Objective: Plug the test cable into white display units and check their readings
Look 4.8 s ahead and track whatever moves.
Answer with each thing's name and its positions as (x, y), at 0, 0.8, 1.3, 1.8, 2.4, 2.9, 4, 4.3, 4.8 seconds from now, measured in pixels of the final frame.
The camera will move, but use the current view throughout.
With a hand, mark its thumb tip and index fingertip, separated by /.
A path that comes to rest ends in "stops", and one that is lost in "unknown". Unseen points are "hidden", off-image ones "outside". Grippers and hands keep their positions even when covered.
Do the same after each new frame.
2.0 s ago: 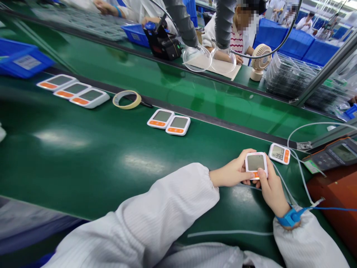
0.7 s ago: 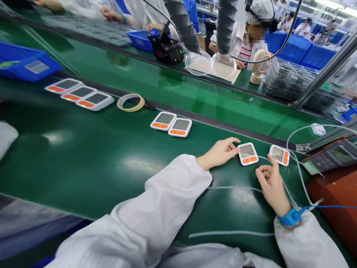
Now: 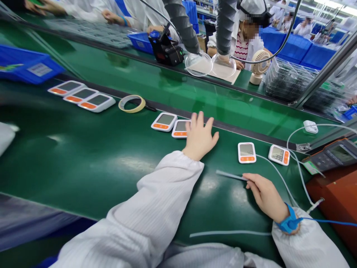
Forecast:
white display unit with orange buttons: (180, 129) (248, 168) (246, 171) (246, 171) (247, 172) stops
translucent test cable: (234, 176) (265, 157) (257, 178) (261, 177) (264, 178) (265, 180) stops
left hand: (215, 133)/(211, 119) (252, 162)/(255, 153) (251, 160)/(255, 159) (253, 162)/(257, 161) (256, 164)/(258, 163) (256, 166)/(260, 164) stops
right hand: (250, 183)/(241, 177) (271, 174)/(266, 161) (260, 179)/(263, 183) (257, 176)/(255, 176) (257, 175)/(257, 176) (258, 177)/(256, 178) (257, 178)/(256, 182) stops

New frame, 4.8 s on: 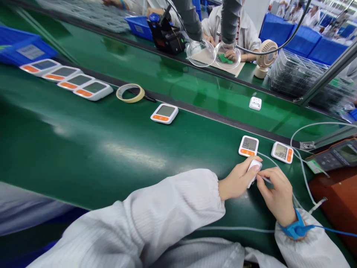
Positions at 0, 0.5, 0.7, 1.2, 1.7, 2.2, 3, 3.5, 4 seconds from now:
white display unit with orange buttons: (254, 171) (248, 168) (248, 166) (261, 168) stops
translucent test cable: (267, 179) (262, 174) (276, 162) stops
left hand: (259, 166)/(263, 164) (252, 167)/(254, 154) (261, 175)/(247, 151) (263, 179)/(262, 152) (264, 178)/(261, 153) stops
right hand: (259, 176)/(258, 179) (263, 177)/(266, 169) (250, 184)/(257, 162) (268, 170)/(270, 155) (265, 169)/(267, 155) stops

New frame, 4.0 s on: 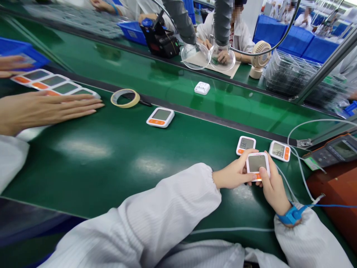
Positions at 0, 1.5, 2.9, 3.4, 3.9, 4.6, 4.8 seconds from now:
white display unit with orange buttons: (258, 166) (258, 167) (270, 169) stops
white display unit with orange buttons: (161, 117) (161, 117) (161, 117) (198, 122) (248, 178) stops
translucent test cable: (230, 229) (230, 229) (230, 229) (225, 195) (259, 175) (256, 182) (256, 182)
left hand: (262, 177)/(260, 154) (259, 177)/(260, 154) (196, 114)/(194, 111) (203, 116)/(197, 109) (247, 170)/(251, 165) (249, 170)/(254, 166) (250, 171)/(254, 166)
right hand: (261, 168)/(264, 154) (260, 169)/(264, 153) (242, 196)/(244, 188) (245, 197)/(230, 193) (259, 182)/(250, 176) (256, 185)/(251, 184) (256, 184)/(251, 183)

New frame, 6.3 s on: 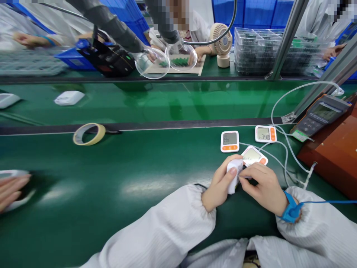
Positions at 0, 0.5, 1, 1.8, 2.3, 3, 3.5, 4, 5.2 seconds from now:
white display unit with orange buttons: (234, 176) (235, 176) (234, 176) (234, 177) (229, 169) (242, 166) stops
translucent test cable: (245, 177) (247, 175) (246, 177) (246, 178) (241, 167) (270, 208) stops
left hand: (236, 169)/(243, 160) (236, 168)/(241, 160) (236, 167)/(242, 161) (236, 168)/(243, 161) (227, 162)/(228, 149) (245, 179)/(238, 151) stops
right hand: (243, 176)/(240, 182) (244, 176)/(241, 179) (244, 176)/(241, 181) (243, 177)/(242, 183) (247, 174)/(244, 167) (251, 168)/(246, 150) stops

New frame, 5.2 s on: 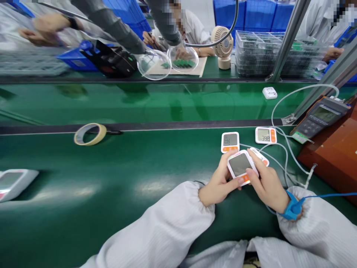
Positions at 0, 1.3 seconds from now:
white display unit with orange buttons: (242, 167) (226, 215)
left hand: (245, 179)/(238, 153) (205, 141)/(217, 143)
right hand: (250, 169)/(245, 151) (232, 211)/(219, 190)

